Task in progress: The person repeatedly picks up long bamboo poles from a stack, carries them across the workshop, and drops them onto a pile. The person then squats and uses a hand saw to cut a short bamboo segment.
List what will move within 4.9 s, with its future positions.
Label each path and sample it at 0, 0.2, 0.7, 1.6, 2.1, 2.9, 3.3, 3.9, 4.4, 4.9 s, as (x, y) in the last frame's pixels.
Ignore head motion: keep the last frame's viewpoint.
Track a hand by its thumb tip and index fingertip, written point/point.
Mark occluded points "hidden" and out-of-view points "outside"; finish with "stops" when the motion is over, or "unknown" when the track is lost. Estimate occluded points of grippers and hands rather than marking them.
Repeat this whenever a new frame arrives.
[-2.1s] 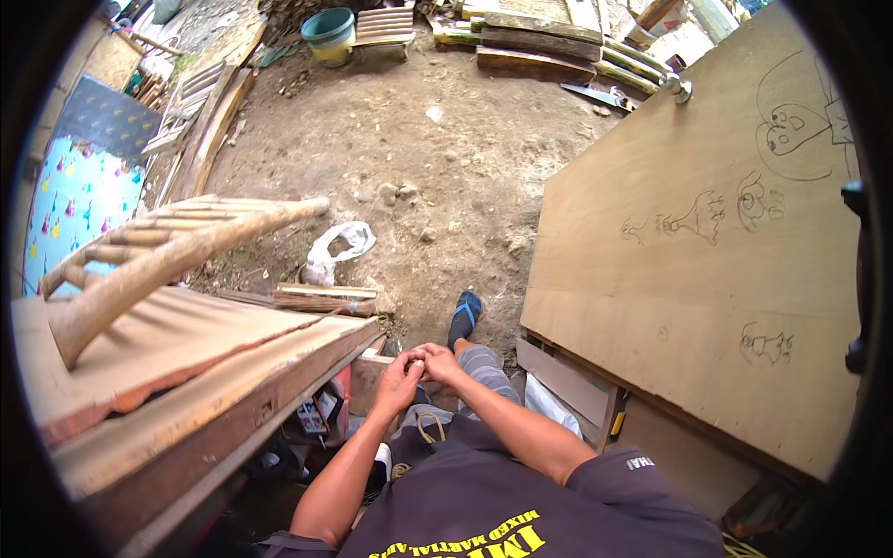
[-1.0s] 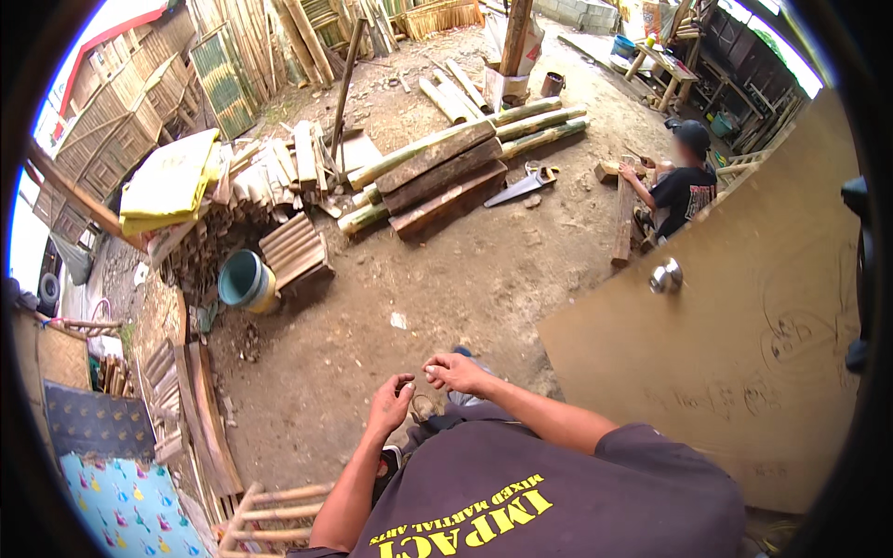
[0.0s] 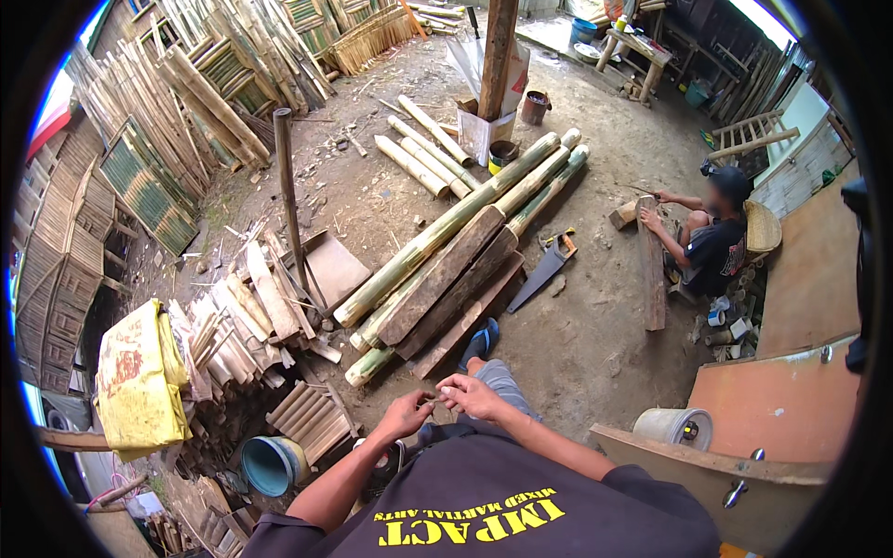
left hand: (432, 406)/(429, 396) (462, 323)/(459, 319) (479, 179)/(477, 185) (378, 56)/(382, 59) (384, 29)/(384, 33) outside outside outside outside outside
right hand: (442, 389)/(438, 388) (461, 309)/(455, 313) (481, 161)/(476, 166) (379, 45)/(379, 50) (382, 25)/(382, 29) outside outside outside outside outside

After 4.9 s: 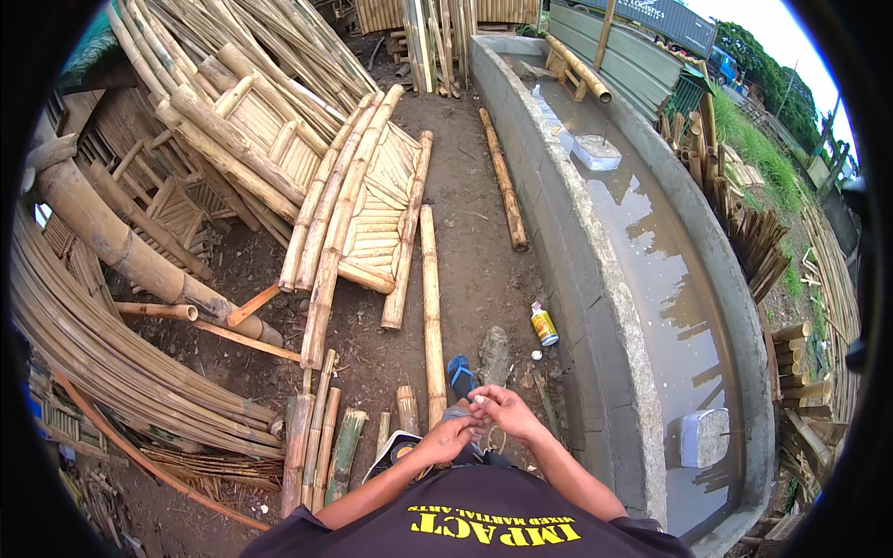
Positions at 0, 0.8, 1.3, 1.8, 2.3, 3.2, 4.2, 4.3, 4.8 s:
pair of weathered gray-tan bamboo poles: hidden hidden (329, 25) (329, 25) (329, 25) (329, 25) (297, 16) (300, 13) outside
left hand: (471, 430)/(484, 425) (469, 126)/(470, 127) (434, 71)/(435, 74) (416, 38)/(415, 40) (394, 37)/(392, 40) (339, 45)/(333, 49) (318, 44)/(309, 47) (322, 41)/(313, 45) (339, 25)/(328, 29)
right hand: (479, 398)/(471, 396) (465, 113)/(462, 116) (433, 59)/(431, 63) (413, 34)/(411, 37) (388, 31)/(387, 34) (334, 43)/(331, 45) (316, 45)/(313, 44) (319, 41)/(315, 42) (338, 21)/(334, 23)

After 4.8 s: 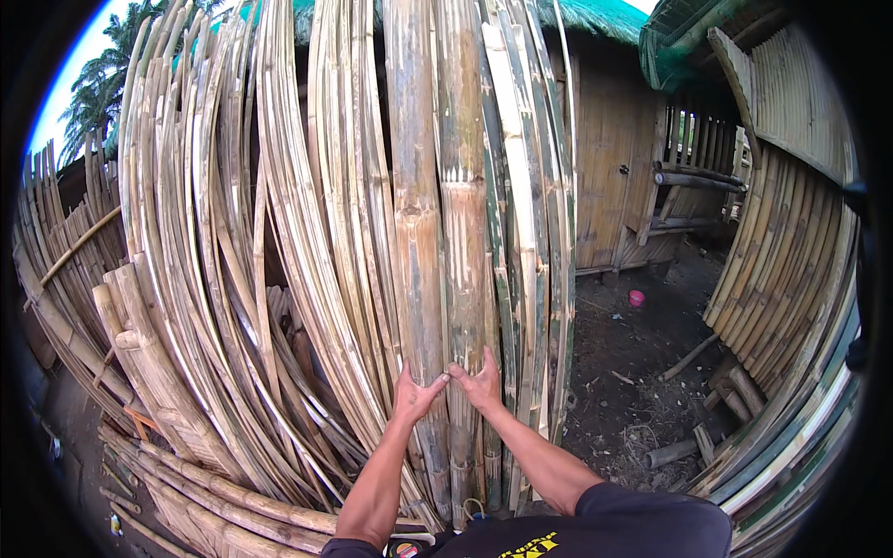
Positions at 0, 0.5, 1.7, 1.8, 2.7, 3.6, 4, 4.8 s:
pair of weathered gray-tan bamboo poles: (441, 209) (554, 312) (678, 288) (681, 282) (676, 264) (691, 232) (710, 227) (736, 200)
left hand: (448, 376)/(415, 354) (517, 398)/(498, 357) (630, 348)/(614, 344) (634, 340)/(618, 338) (651, 286)/(638, 299) (670, 251)/(669, 260) (691, 244)/(686, 249) (724, 221)/(717, 219)
right hand: (448, 363)/(481, 342) (523, 379)/(548, 368) (632, 350)/(628, 360) (638, 343)/(633, 353) (656, 296)/(645, 306) (675, 254)/(669, 260) (694, 247)/(690, 253) (725, 225)/(722, 229)

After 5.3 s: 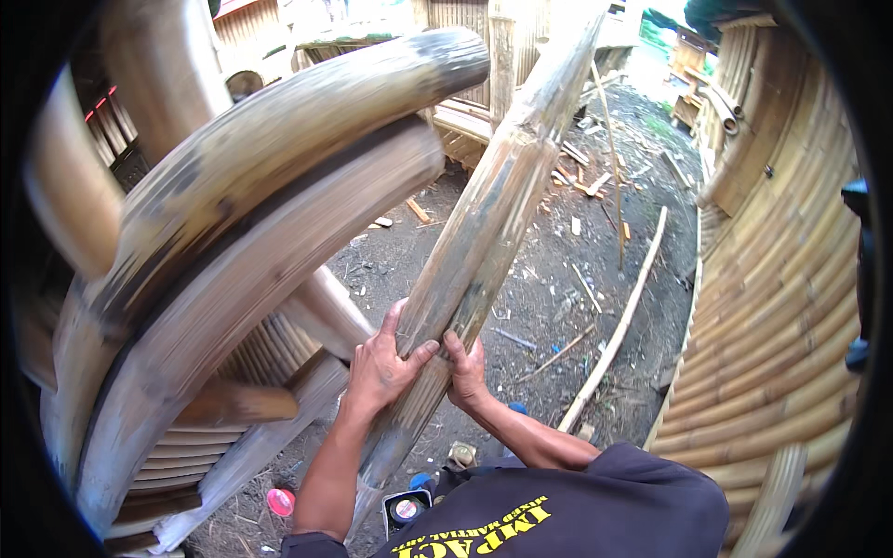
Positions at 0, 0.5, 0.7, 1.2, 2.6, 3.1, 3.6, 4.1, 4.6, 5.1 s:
pair of weathered gray-tan bamboo poles: (474, 237) (425, 162) (364, 149) (299, 137) (260, 141) (263, 151) (274, 159) (294, 160) (300, 151) (290, 155)
left hand: (437, 345)/(400, 301) (459, 205)/(413, 186) (432, 173)/(388, 165) (375, 115)/(342, 121) (265, 117)/(254, 121) (256, 129)/(249, 133) (257, 137)/(254, 142) (270, 141)/(268, 145) (283, 123)/(281, 123) (264, 150)/(264, 152)
right hand: (449, 335)/(450, 322) (458, 197)/(464, 189) (428, 167)/(433, 157) (372, 113)/(372, 114) (266, 114)/(269, 118) (257, 129)/(262, 132) (260, 139)/(266, 142) (272, 139)/(277, 144) (290, 121)/(293, 124) (264, 151)/(264, 152)

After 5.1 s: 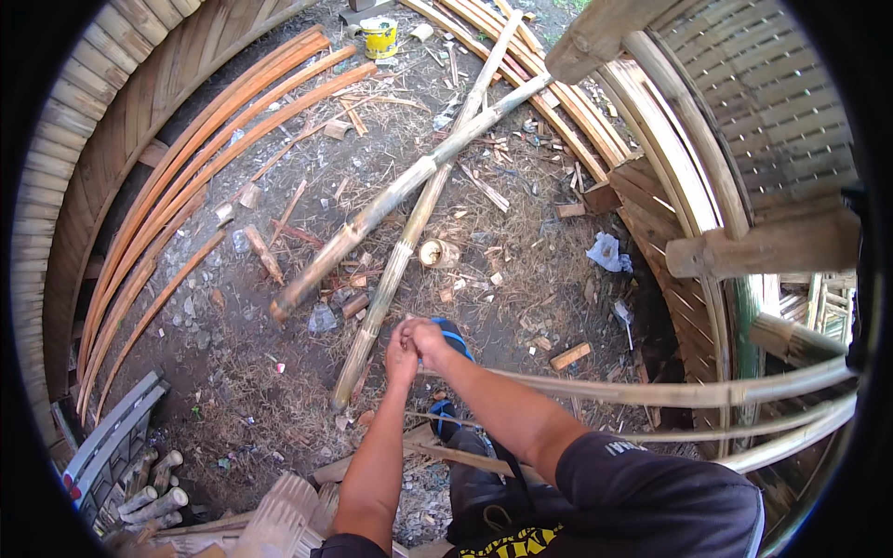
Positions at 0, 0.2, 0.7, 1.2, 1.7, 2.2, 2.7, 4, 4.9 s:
left hand: (410, 332)/(402, 319) (400, 373)/(397, 362) (659, 525)/(658, 498) (679, 552)/(687, 542) outside outside outside outside outside
right hand: (406, 322)/(403, 319) (393, 369)/(394, 361) (673, 529)/(654, 521) (693, 547)/(691, 543) outside outside outside outside outside

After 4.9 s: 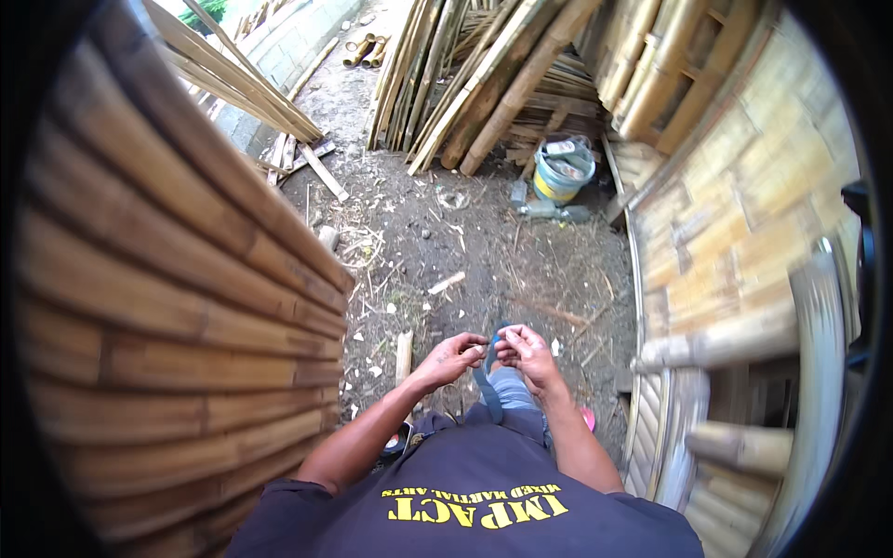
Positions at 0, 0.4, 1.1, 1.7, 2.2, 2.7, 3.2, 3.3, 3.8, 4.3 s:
pair of yellow-brown and greenish bamboo poles: (513, 77) (513, 77) (513, 77) (513, 77) (513, 77) (513, 77) outside outside outside outside
left hand: (481, 355)/(486, 346) (433, 163)/(435, 164) (361, 68)/(365, 73) (388, 10)/(394, 12) (413, 4)/(423, 6) outside outside outside outside outside
right hand: (505, 342)/(498, 344) (432, 146)/(430, 155) (359, 55)/(358, 60) (394, 1)/(403, 1) outside outside outside outside outside outside

